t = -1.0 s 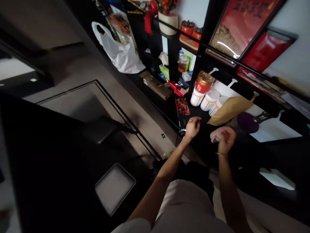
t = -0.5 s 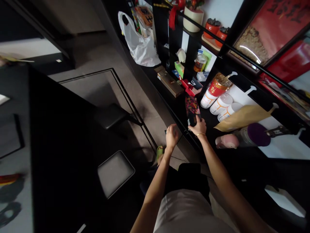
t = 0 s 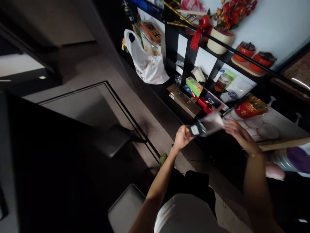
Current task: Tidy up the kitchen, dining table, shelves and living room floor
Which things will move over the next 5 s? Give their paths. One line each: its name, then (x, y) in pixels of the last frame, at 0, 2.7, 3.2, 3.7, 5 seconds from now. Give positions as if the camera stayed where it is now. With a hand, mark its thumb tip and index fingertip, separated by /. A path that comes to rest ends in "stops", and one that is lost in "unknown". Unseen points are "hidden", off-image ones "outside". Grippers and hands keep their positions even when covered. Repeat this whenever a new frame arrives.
long dark box with colorful print: (206, 126) (178, 88) (184, 84) (186, 86) (187, 88)
long brown cardboard box: (184, 101) (185, 87) (187, 84) (190, 84) (190, 79)
left hand: (193, 135)/(191, 128) (172, 83)/(175, 80) (174, 80)/(177, 78) (175, 68)/(180, 63) (195, 63)/(197, 64)
right hand: (221, 132)/(222, 121) (170, 89)/(183, 98) (174, 87)/(187, 94) (175, 90)/(190, 97) (175, 90)/(190, 95)

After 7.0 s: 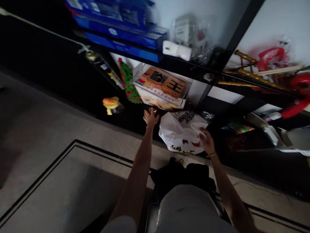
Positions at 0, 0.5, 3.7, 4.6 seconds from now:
white plastic shopping bag: (183, 132) hidden (101, 96) hidden
small colorful card box: (153, 112) (183, 131) hidden outside
yellow and orange sippy cup: (112, 105) (112, 105) (120, 124) outside
left hand: (158, 116)/(151, 109) (186, 134)/(181, 124) (113, 131)/(116, 104) outside

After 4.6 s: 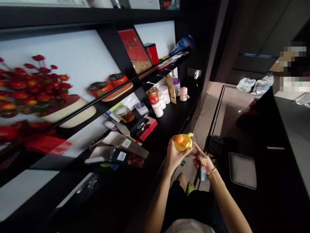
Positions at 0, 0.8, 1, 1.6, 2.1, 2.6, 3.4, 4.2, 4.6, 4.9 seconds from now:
small colorful card box: (202, 168) (196, 96) (194, 89) (189, 85) (186, 82) (185, 82) (183, 83) (180, 82) (174, 89) (184, 110)
yellow and orange sippy cup: (183, 142) (178, 80) (172, 80) (181, 86) (174, 84) (177, 76) (179, 80) stops
flat white paper packet: hidden hidden hidden hidden hidden hidden (180, 54) (161, 53) stops
left hand: (190, 147)/(179, 137) (184, 75)/(176, 69) (179, 73)/(171, 69) (184, 81)/(183, 76) (184, 74)/(183, 73) unknown
right hand: (195, 157)/(191, 142) (194, 90)/(192, 87) (191, 83)/(188, 81) (188, 81)/(186, 80) (187, 77)/(186, 77) (180, 66)/(177, 63) (186, 58)/(185, 59) (170, 51)/(166, 50) (178, 88)/(171, 86) (183, 108)/(179, 110)

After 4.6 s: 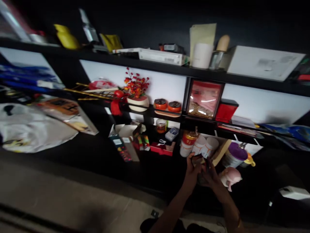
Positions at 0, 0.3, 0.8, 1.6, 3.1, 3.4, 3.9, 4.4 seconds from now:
small colorful card box: (200, 165) (175, 201) (155, 229) (163, 158) (163, 205) (160, 217) outside outside
small dark red box: (170, 48) hidden hidden hidden (158, 165) (143, 152) hidden hidden
left hand: (201, 162)/(196, 155) (178, 195)/(179, 188) (147, 191)/(154, 184) (172, 25)/(169, 21) (154, 175)/(157, 161) (146, 161)/(151, 155) outside unknown
right hand: (204, 171)/(207, 158) (178, 199)/(180, 189) (162, 213)/(166, 207) (164, 149)/(171, 146) (161, 184)/(161, 184) (161, 192)/(160, 193) outside outside

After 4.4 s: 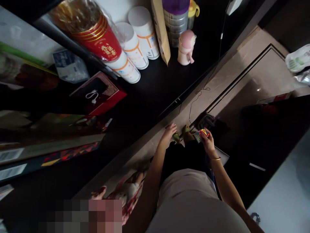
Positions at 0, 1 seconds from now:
right hand: (201, 133)/(203, 129) (207, 129)/(208, 127)

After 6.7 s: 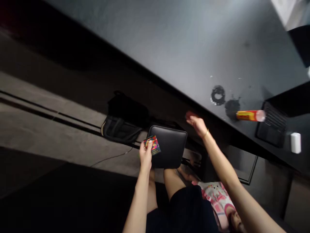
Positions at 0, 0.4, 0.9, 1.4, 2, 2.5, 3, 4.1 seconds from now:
small colorful card box: (153, 145) (171, 167) (149, 216) outside hidden hidden hidden hidden
orange tube container: (250, 116) (257, 117) (261, 90) outside hidden hidden hidden hidden
left hand: (152, 140)/(151, 140) (174, 162)/(168, 155) (146, 217)/(142, 195) unknown

